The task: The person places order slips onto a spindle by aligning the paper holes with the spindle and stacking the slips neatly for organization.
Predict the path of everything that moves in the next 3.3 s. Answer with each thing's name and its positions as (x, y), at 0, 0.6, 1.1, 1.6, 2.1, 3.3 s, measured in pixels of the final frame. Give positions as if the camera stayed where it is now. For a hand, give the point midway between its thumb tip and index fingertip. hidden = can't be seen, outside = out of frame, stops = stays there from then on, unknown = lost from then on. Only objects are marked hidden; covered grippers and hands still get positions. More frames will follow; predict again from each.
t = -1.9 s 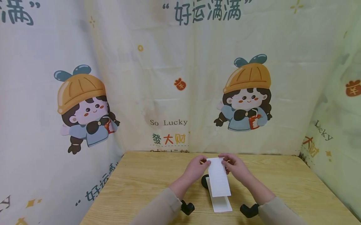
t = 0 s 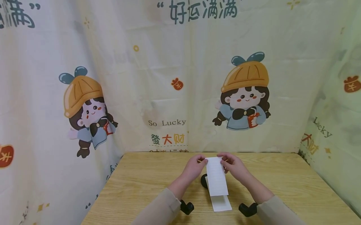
white paper order slip: (217, 176) (217, 177) (217, 177) (218, 178) (217, 181) (217, 191)
left hand: (208, 162) (208, 163) (208, 163) (208, 163) (207, 167) (206, 178)
right hand: (220, 160) (219, 161) (219, 162) (219, 162) (219, 165) (217, 176)

